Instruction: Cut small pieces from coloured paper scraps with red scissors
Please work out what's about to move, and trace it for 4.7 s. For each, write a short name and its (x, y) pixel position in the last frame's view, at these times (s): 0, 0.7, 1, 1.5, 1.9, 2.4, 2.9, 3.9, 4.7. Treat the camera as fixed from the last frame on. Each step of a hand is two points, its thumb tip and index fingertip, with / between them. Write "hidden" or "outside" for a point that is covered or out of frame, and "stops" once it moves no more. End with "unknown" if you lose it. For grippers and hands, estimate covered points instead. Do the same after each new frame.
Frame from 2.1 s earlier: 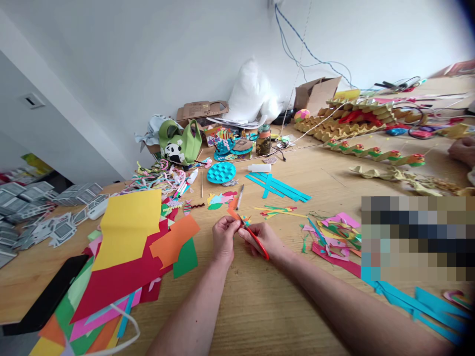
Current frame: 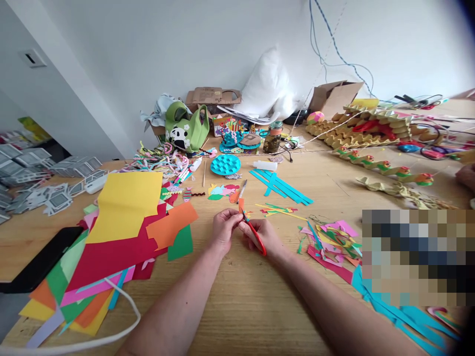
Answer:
small orange paper scrap: (241, 205) (243, 205) (244, 205) (245, 206) (247, 207) (249, 213) (250, 211) (251, 214) (251, 217)

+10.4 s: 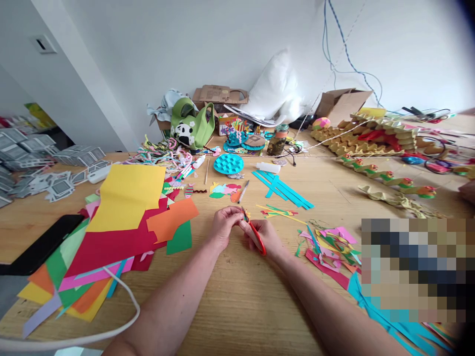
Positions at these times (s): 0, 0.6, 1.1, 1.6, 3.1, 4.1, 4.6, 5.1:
red scissors: (254, 229) (254, 230) (254, 230) (254, 229) (263, 224) (243, 244) stops
left hand: (244, 216)/(242, 215) (241, 212)/(242, 212) (243, 216)/(242, 215) (243, 214)/(242, 213) (214, 234)/(217, 237) (234, 230)/(243, 225) (232, 232)/(239, 236) (228, 219)/(231, 219)
right hand: (237, 222)/(249, 239) (236, 223)/(250, 240) (236, 223)/(250, 240) (236, 223)/(250, 240) (249, 215)/(258, 232) (238, 234)/(245, 233) (239, 236)/(245, 234) (233, 239)/(246, 235)

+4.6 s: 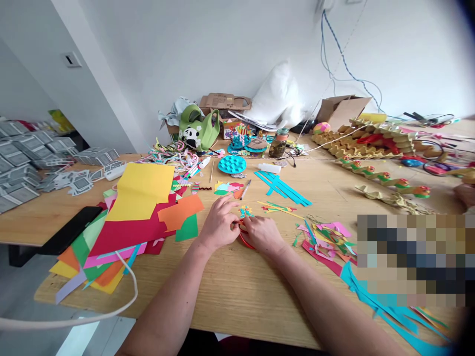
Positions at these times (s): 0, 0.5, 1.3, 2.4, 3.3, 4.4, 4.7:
red scissors: (244, 235) (243, 234) (253, 230) stops
left hand: (235, 222)/(241, 226) (231, 210)/(234, 211) (236, 209)/(233, 208) (243, 213)/(239, 216) (242, 215)/(240, 217) (245, 219)/(242, 219) (245, 219)/(242, 219)
right hand: (241, 227)/(246, 227) (235, 229)/(248, 227) (236, 223)/(245, 237) (237, 226)/(247, 243) stops

